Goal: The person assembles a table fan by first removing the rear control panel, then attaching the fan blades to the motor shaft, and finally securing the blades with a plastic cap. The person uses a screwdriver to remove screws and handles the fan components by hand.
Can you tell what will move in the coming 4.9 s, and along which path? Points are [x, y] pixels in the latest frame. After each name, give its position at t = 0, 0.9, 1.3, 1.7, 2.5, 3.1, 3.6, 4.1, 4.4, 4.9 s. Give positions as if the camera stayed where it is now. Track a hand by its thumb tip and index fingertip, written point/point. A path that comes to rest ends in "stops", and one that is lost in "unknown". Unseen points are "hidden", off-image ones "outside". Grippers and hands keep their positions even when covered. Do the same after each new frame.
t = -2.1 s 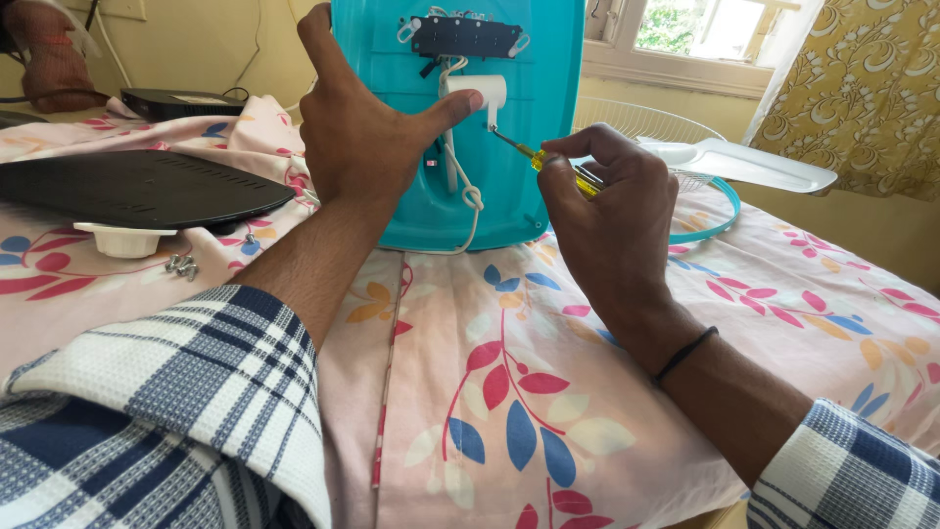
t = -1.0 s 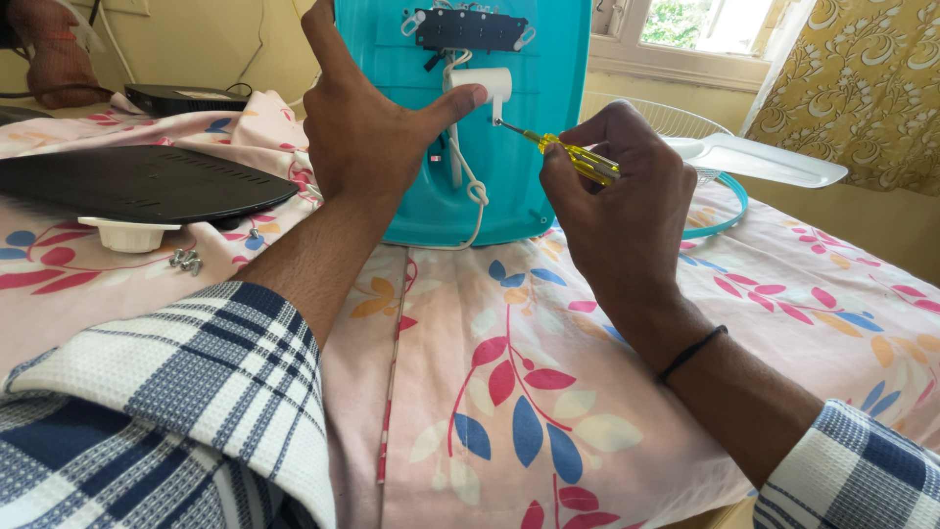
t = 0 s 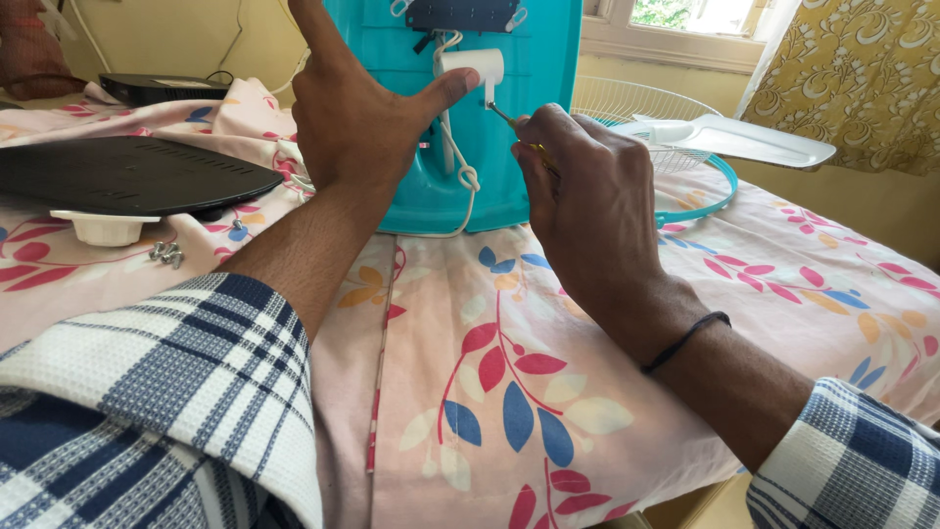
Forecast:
yellow-handled screwdriver: [532, 145] [532, 142] [542, 146] [545, 153] [537, 145] [531, 149] [531, 146] [527, 145] [535, 166] [544, 163]
right hand: [515, 145]/[523, 135] [516, 145]/[523, 133] [519, 140]/[534, 107] [525, 135]/[527, 143] [537, 156]/[528, 134] [523, 155]/[537, 135] [522, 141]/[530, 142] [531, 153]/[534, 138] [534, 147]/[509, 157] [516, 149]/[503, 102]

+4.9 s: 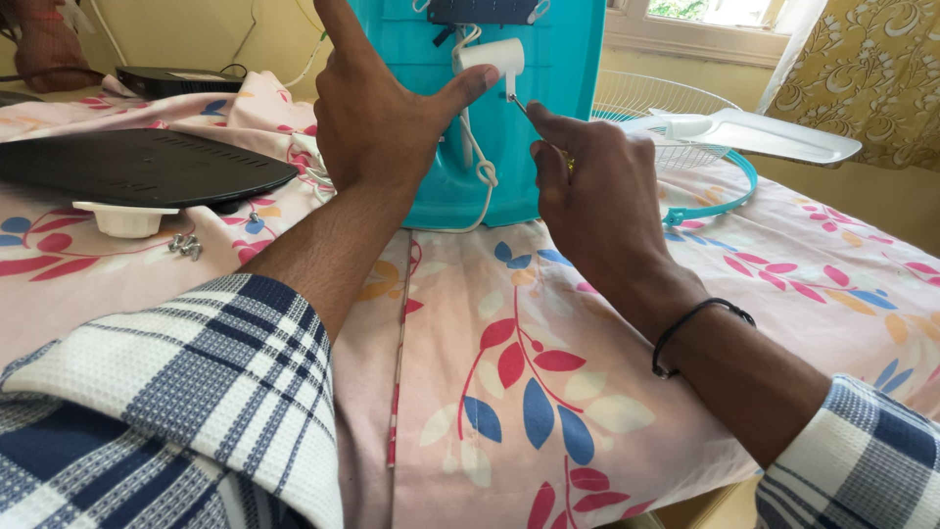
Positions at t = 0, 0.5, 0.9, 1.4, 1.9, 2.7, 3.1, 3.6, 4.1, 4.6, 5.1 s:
yellow-handled screwdriver: [566, 159] [551, 150] [562, 161] [533, 124] [561, 144] [546, 147] [543, 155] [541, 141] [537, 130] [550, 140] [546, 125]
white cylindrical capacitor: [493, 59] [497, 54] [498, 55] [492, 60] [492, 60] [494, 56] [494, 50] [485, 42] [478, 38] [494, 67] [496, 67]
small metal screw: [511, 97] [515, 95] [516, 95] [509, 97] [510, 98] [514, 93] [514, 89] [510, 78] [507, 72] [517, 102] [519, 100]
left hand: [487, 81]/outside [489, 77]/outside [490, 79]/outside [486, 84]/outside [487, 84]/outside [491, 80]/outside [497, 70]/outside [479, 65]/[323, 3] [466, 61]/[380, 59] [481, 91]/[395, 70] [486, 94]/[393, 73]
right hand: [537, 144]/[525, 96] [557, 151]/[531, 113] [555, 142]/[537, 133] [539, 128]/[520, 145] [534, 143]/[539, 141] [559, 136]/[529, 125] [559, 142]/[522, 143] [563, 121]/[531, 102] [553, 113]/[523, 91] [562, 119]/[529, 137] [545, 141]/[543, 132]

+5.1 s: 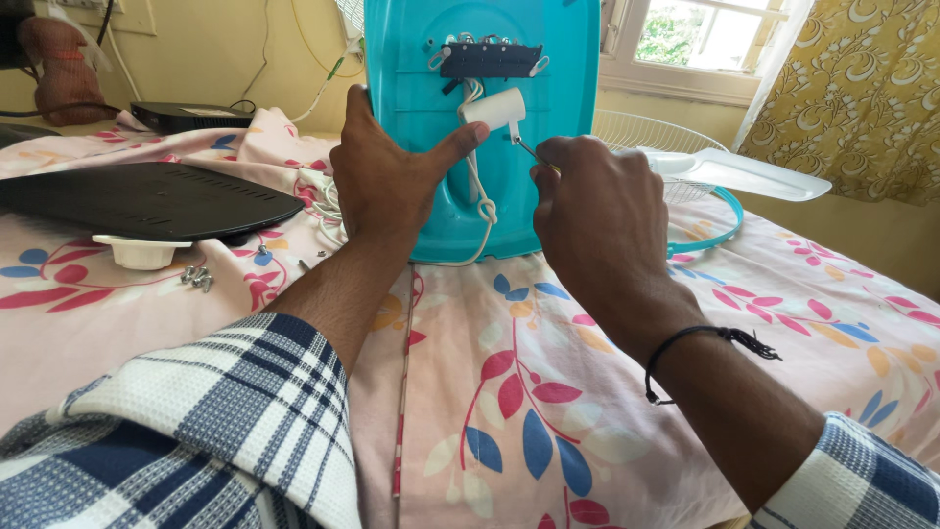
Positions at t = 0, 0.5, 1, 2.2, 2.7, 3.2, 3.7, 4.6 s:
yellow-handled screwdriver: [540, 162] [555, 182] [545, 147] [549, 152] [560, 176] [552, 172] [553, 164] [556, 175]
right hand: [540, 176]/[538, 168] [559, 174]/[562, 178] [555, 148]/[562, 154] [542, 152]/[552, 146] [573, 164]/[550, 157] [555, 156]/[550, 165] [539, 165]/[545, 150] [558, 160]/[549, 168]

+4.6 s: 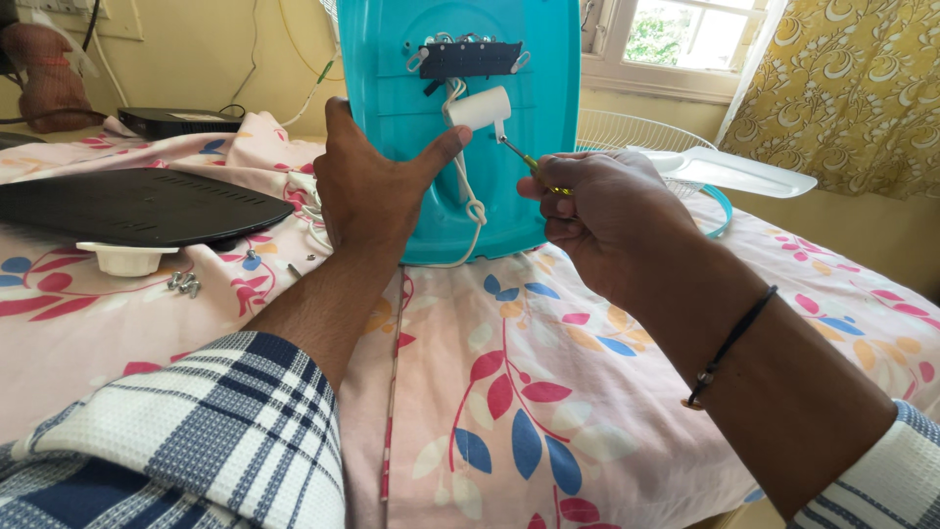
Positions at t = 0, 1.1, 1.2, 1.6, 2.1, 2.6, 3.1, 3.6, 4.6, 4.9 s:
yellow-handled screwdriver: [546, 176] [546, 182] [546, 181] [543, 162] [545, 193] [549, 167] [560, 197] [554, 161] [547, 167] [535, 165]
right hand: [548, 161]/[540, 170] [559, 163]/[543, 185] [548, 152]/[538, 168] [530, 169]/[528, 151] [543, 168]/[534, 179] [546, 179]/[540, 156] [571, 171]/[544, 183] [549, 165]/[535, 139] [535, 180]/[543, 156] [534, 177]/[534, 170]

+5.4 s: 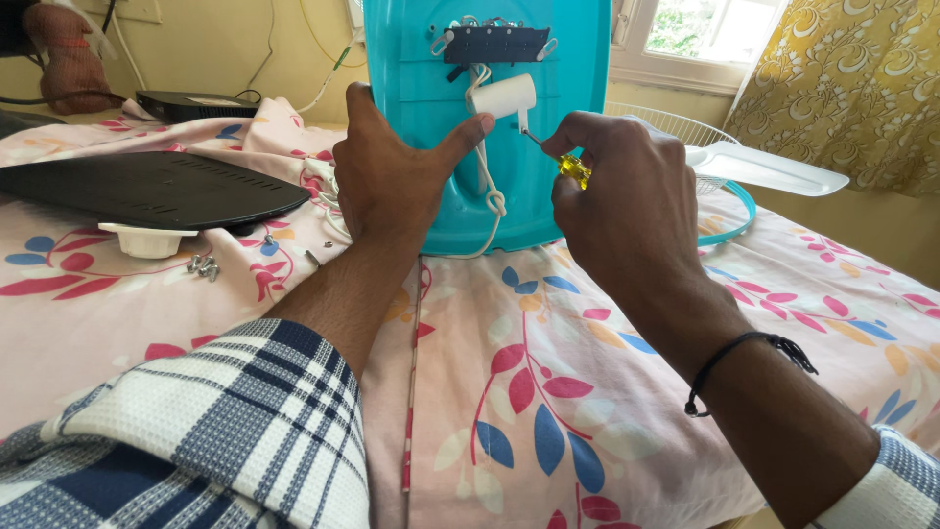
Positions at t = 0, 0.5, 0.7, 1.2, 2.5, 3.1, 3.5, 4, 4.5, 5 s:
yellow-handled screwdriver: [570, 166] [631, 166] [633, 216] [591, 248] stops
white cylindrical capacitor: [505, 97] [502, 97] [504, 95] [505, 99] [502, 105] [499, 134] [507, 140] [515, 155] [466, 128] [483, 136]
small metal screw: [524, 131] [523, 131] [523, 131] [523, 131] hidden hidden hidden hidden [393, 133] [205, 242]
left hand: [492, 124]/[399, 111] [488, 125]/[396, 112] [490, 123]/[398, 111] [491, 126]/[398, 110] [487, 125]/[393, 115] [493, 138]/[379, 82] [486, 126]/[395, 16] [515, 141]/[509, 138] [379, 140]/[364, 141] [189, 244]/[190, 246]
right hand: [568, 178]/[551, 143] [613, 173]/[632, 153] [617, 191]/[630, 187] [612, 173]/[617, 176] [535, 150]/[533, 169] [529, 141]/[525, 166] [528, 140]/[524, 159] [523, 139]/[519, 149] [472, 152]/[462, 159] [430, 178]/[423, 187]

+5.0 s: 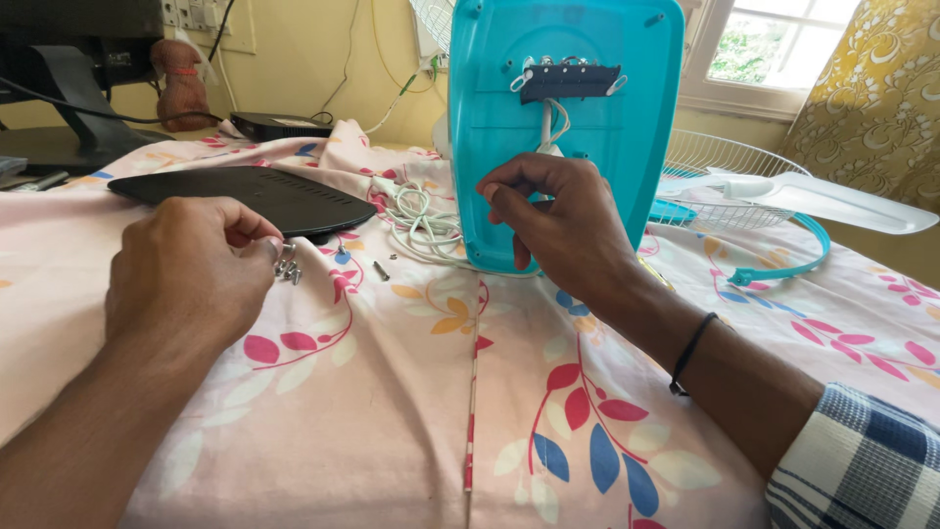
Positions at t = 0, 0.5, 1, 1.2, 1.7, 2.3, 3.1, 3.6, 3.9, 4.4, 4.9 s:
white cylindrical capacitor: [549, 150] [549, 150] [549, 150] [549, 150] [549, 150] [549, 150] [548, 196] [518, 236] [503, 241] stops
black push-button switch assembly with wires: [570, 81] [570, 81] [570, 81] [570, 81] [565, 61] [567, 59] [574, 74] [522, 131] [464, 188] [468, 213] [465, 208]
left hand: [272, 248]/[273, 249] [277, 261]/[278, 252] [262, 243]/[257, 246] [299, 220]/[288, 225] [514, 96]/[500, 67] [524, 57]/[515, 44] [514, 66]/[520, 50] [459, 136]/[472, 117] [413, 185]/[434, 157] [388, 174]/[398, 161] [467, 171]/[447, 188]
right hand: [491, 189]/[483, 197] [491, 206]/[486, 212] [509, 199]/[500, 201] [552, 168]/[545, 171] [588, 162]/[588, 154] [594, 172]/[589, 160] [598, 163]/[587, 159] [526, 253]/[501, 227] [538, 192]/[526, 186] [541, 182]/[532, 172] [537, 177]/[529, 172]

